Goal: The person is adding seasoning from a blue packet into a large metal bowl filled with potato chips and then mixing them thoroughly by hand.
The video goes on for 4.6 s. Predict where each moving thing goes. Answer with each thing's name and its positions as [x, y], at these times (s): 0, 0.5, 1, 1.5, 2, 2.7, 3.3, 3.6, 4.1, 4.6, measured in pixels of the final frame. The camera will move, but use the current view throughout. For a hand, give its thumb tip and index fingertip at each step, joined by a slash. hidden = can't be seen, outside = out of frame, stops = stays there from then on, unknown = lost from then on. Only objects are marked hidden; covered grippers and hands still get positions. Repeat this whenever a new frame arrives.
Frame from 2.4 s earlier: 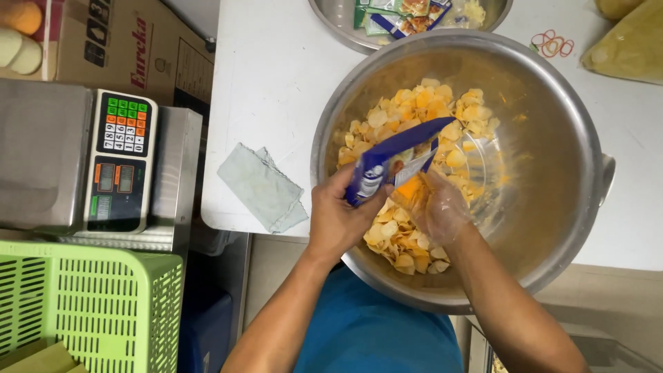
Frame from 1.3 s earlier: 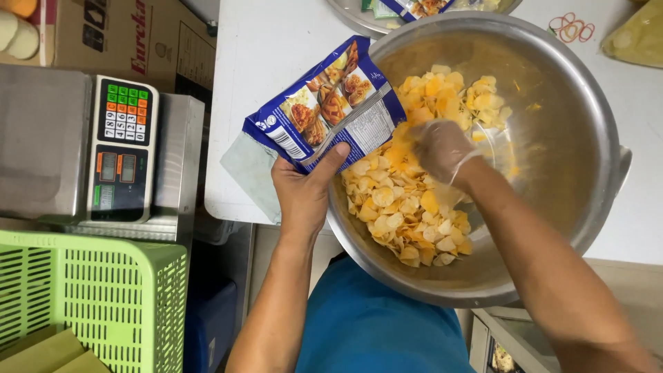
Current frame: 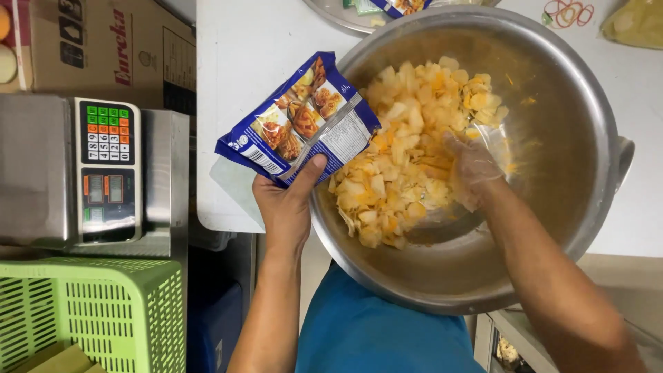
blue seasoning packet: [300, 123] [301, 132] [334, 140] [397, 165] [334, 127] [325, 126] [304, 135] [295, 140] [275, 147] [278, 150]
pile of potato chips: [412, 150] [422, 143] [435, 155] [426, 161] [426, 161] [426, 161] [426, 161] [426, 161] [429, 156] [429, 164]
left hand: [331, 152]/[306, 138] [330, 160]/[305, 145] [356, 172]/[333, 156] [401, 191]/[385, 170] [351, 166]/[334, 142] [341, 165]/[326, 143] [332, 168]/[309, 151] [323, 171]/[300, 156] [304, 169]/[283, 157] [308, 168]/[284, 156]
right hand: [443, 138]/[433, 146] [373, 226]/[368, 219] [392, 240]/[408, 224] [431, 167]/[413, 159] [488, 115]/[458, 101] [560, 181]/[543, 178] [424, 209]/[430, 209] [393, 186]/[389, 182] [406, 216]/[392, 202] [379, 120]/[396, 100]

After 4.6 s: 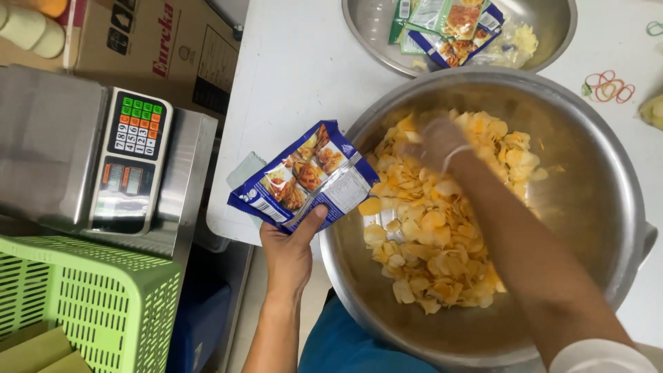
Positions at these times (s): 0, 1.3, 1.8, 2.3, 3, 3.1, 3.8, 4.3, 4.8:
blue seasoning packet: [305, 179] [419, 213] [363, 176] [361, 177] [361, 173] [355, 173] [328, 181] [371, 176] [424, 205]
pile of potato chips: [445, 209] [457, 245] [457, 245] [457, 245] [457, 245] [457, 245] [446, 220] [464, 233] [468, 271]
left hand: [332, 203]/[309, 186] [428, 243]/[407, 220] [386, 219]/[363, 193] [383, 216]/[360, 189] [382, 214]/[360, 195] [377, 209]/[356, 200] [350, 210]/[329, 189] [392, 212]/[375, 191] [426, 233]/[413, 214]
right hand: [402, 155]/[421, 137] [447, 203]/[432, 206] [452, 159]/[442, 157] [473, 207]/[469, 205] [417, 211]/[404, 202] [434, 184]/[426, 175] [430, 168]/[423, 161] [449, 224]/[449, 228] [446, 202]/[429, 196]

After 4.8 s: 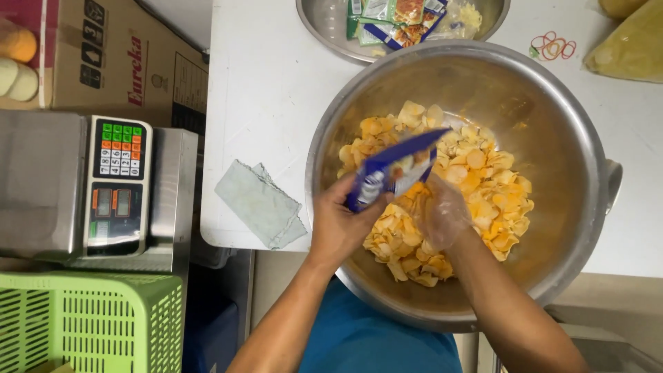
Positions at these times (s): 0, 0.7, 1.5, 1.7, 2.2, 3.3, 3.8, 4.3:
blue seasoning packet: [396, 170] [339, 152] [306, 148] [306, 148] [399, 153] [324, 137] [336, 142] [326, 148]
left hand: [402, 195]/[387, 180] [362, 186]/[337, 165] [335, 172]/[312, 159] [334, 172]/[311, 159] [404, 181]/[386, 163] [341, 168]/[329, 150] [362, 171]/[340, 153] [351, 177]/[329, 159]
right hand: [421, 171]/[405, 169] [457, 147]/[455, 147] [345, 186]/[358, 175] [388, 181]/[403, 146] [433, 164]/[411, 162] [503, 130]/[503, 140] [387, 201]/[388, 178] [425, 218]/[457, 175]

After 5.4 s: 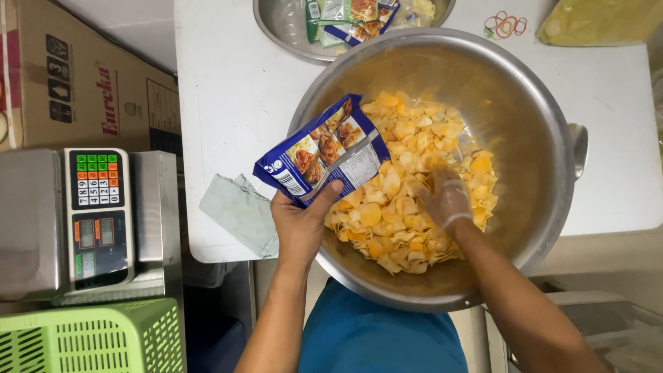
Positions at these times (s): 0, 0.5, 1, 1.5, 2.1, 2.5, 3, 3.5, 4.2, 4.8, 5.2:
blue seasoning packet: [324, 152] [385, 180] [369, 158] [327, 144] [317, 141] [306, 146] [270, 148] [255, 159] [251, 158] [275, 158] [300, 155]
pile of potato chips: [411, 184] [412, 183] [412, 183] [412, 183] [412, 183] [406, 182] [398, 173] [380, 157] [418, 162] [413, 169] [417, 171]
left hand: [349, 181]/[328, 163] [395, 205]/[375, 186] [386, 187]/[367, 172] [354, 176]/[330, 159] [334, 175]/[319, 154] [333, 174]/[312, 159] [300, 173]/[278, 161] [286, 180]/[262, 171] [281, 179]/[258, 169] [303, 181]/[282, 170] [327, 178]/[306, 168]
right hand: [412, 195]/[432, 168] [420, 183]/[402, 180] [413, 173]/[413, 176] [471, 129]/[465, 129] [490, 212]/[473, 207] [441, 201]/[442, 206] [426, 211]/[437, 229] [393, 124]/[390, 150] [395, 210]/[386, 194] [385, 242]/[385, 194] [407, 230]/[431, 229]

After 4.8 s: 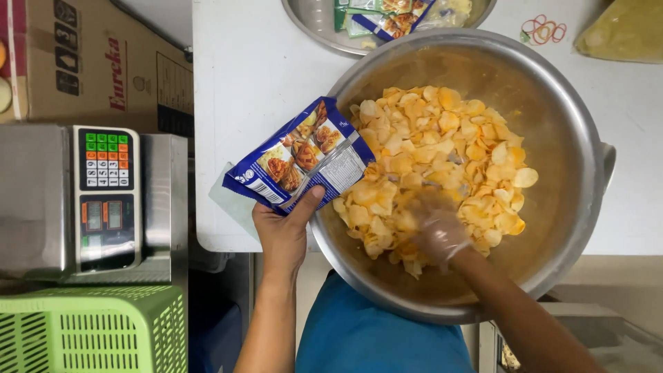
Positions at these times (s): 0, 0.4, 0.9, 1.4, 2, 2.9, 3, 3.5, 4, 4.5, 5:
blue seasoning packet: [300, 157] [327, 157] [378, 176] [325, 151] [325, 145] [335, 144] [333, 147] [325, 150] [316, 142] [292, 158] [279, 171]
pile of potato chips: [433, 174] [436, 176] [433, 181] [433, 181] [433, 181] [433, 181] [433, 181] [433, 181] [433, 181] [423, 177] [433, 192]
left hand: [328, 185]/[307, 171] [354, 184]/[332, 171] [395, 201]/[374, 186] [355, 184]/[329, 166] [352, 178]/[326, 160] [362, 177]/[338, 160] [359, 179]/[336, 160] [342, 184]/[329, 164] [338, 176]/[322, 155] [323, 183]/[299, 169] [313, 193]/[287, 180]
right hand: [396, 246]/[400, 196] [419, 235]/[443, 237] [412, 177]/[400, 178] [432, 136]/[426, 129] [403, 146]/[398, 127] [396, 221]/[389, 218] [437, 231]/[428, 227] [550, 148]/[556, 155] [532, 168]/[537, 156] [411, 105]/[413, 98] [455, 167]/[459, 133]

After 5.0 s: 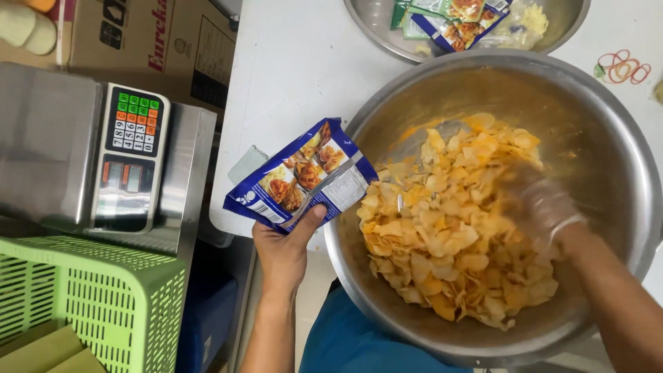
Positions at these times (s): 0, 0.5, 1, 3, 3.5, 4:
blue seasoning packet: [302, 177] [311, 187] [315, 186] outside [431, 19] [431, 19]
pile of potato chips: [456, 220] [464, 222] [466, 211] [440, 203] [456, 202] [455, 208]
right hand: [484, 197]/[496, 161] [370, 268]/[357, 235] [455, 235]/[480, 225] [409, 18]/[421, 18] [392, 191]/[408, 151] [455, 148]/[463, 134]

